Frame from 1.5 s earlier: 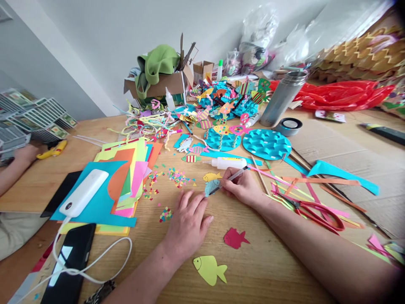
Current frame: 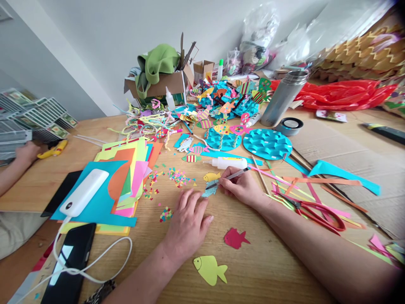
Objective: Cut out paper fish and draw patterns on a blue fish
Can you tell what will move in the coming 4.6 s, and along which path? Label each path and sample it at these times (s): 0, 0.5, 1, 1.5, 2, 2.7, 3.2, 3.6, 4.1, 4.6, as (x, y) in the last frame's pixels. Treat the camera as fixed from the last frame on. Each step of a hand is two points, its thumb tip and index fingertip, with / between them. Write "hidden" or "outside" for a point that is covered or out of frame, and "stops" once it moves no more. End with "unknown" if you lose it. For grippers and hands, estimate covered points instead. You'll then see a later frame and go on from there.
black and grey pen: (229, 177) (229, 177) (229, 179) (229, 179) (239, 174) (242, 178) (225, 177) (231, 189) (235, 203) (246, 191)
light blue paper fish: (211, 188) (211, 188) (211, 188) (211, 187) (212, 189) (211, 194) (210, 197) (211, 197) (209, 195) (214, 197)
left hand: (209, 215)/(210, 202) (210, 215)/(210, 202) (210, 215)/(211, 202) (210, 215)/(209, 202) (210, 216)/(210, 202) (216, 222)/(219, 212) (203, 209)/(208, 202) (198, 210)/(206, 196) (194, 207)/(201, 187) (194, 208)/(204, 187)
right hand: (218, 182)/(222, 183) (219, 181)/(223, 183) (220, 183)/(224, 184) (221, 184)/(224, 184) (226, 171)/(231, 177) (233, 175)/(224, 170) (213, 187)/(212, 184) (218, 207)/(217, 193) (228, 210)/(220, 209) (237, 199)/(229, 194)

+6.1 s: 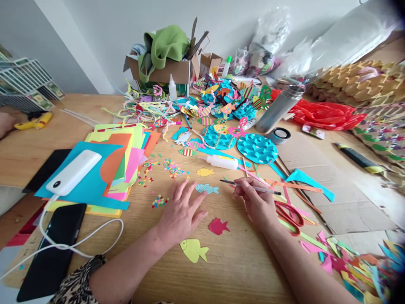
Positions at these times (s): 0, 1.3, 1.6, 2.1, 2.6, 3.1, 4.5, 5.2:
black and grey pen: (251, 187) (241, 187) (241, 188) (250, 190) (224, 198) (223, 198) (237, 166) (210, 188)
left hand: (206, 211)/(207, 193) (205, 213)/(206, 197) (205, 213)/(206, 197) (205, 213)/(206, 197) (204, 211)/(205, 198) (203, 207)/(203, 196) (196, 201)/(201, 187) (197, 205)/(203, 194)
right hand: (243, 181)/(236, 183) (230, 183)/(234, 188) (229, 184)/(233, 190) (239, 184)/(235, 184) (218, 197)/(209, 186) (217, 196)/(209, 189) (231, 168)/(225, 160) (207, 190)/(203, 189)

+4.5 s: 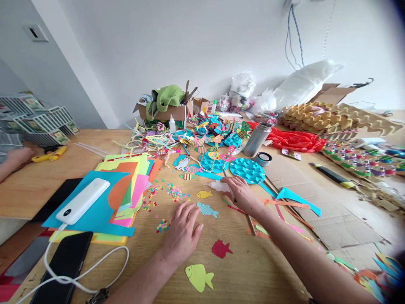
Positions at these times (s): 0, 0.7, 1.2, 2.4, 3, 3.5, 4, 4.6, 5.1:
black and grey pen: (232, 187) (210, 210) (188, 165) (185, 161) (216, 201) (213, 199) (200, 181) (186, 162) (185, 166)
light blue paper fish: (207, 210) (202, 208) (206, 210) (206, 210) (205, 207) (204, 209) (193, 189) (177, 171) (177, 171)
left hand: (198, 223)/(201, 209) (199, 228)/(204, 215) (197, 224)/(202, 214) (196, 224)/(201, 215) (203, 231)/(208, 218) (201, 228)/(207, 220) (201, 224)/(205, 220) stops
right hand: (226, 190)/(221, 182) (207, 212)/(204, 211) (184, 169)/(184, 167) (180, 165)/(183, 160) (210, 212)/(208, 207) (210, 214)/(204, 204) (199, 190)/(192, 185) (183, 167)/(178, 163) (184, 173)/(181, 169)

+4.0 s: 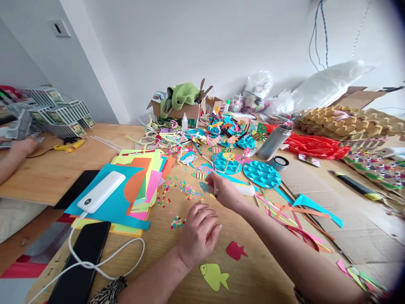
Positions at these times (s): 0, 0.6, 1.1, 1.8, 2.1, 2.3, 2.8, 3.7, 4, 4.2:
black and grey pen: (215, 182) (199, 161) (198, 165) (200, 174) (229, 179) (252, 208) outside (243, 290) (243, 292) (240, 290)
light blue paper fish: (208, 188) (190, 169) stops
left hand: (219, 225)/(223, 221) (216, 224)/(220, 221) (216, 223)/(221, 222) (216, 223)/(221, 223) (207, 215)/(213, 210) (205, 212)/(210, 204) (202, 208)/(204, 199) (214, 254)/(221, 244) (209, 280)/(222, 270) (207, 278)/(220, 268)
right hand: (213, 190)/(207, 184) (196, 166)/(191, 162) (197, 172)/(194, 168) (199, 178)/(193, 179) (222, 180)/(217, 180) (242, 208)/(234, 207) (241, 302)/(230, 294) (232, 290)/(226, 285) (231, 293)/(224, 287) (230, 288)/(221, 282)

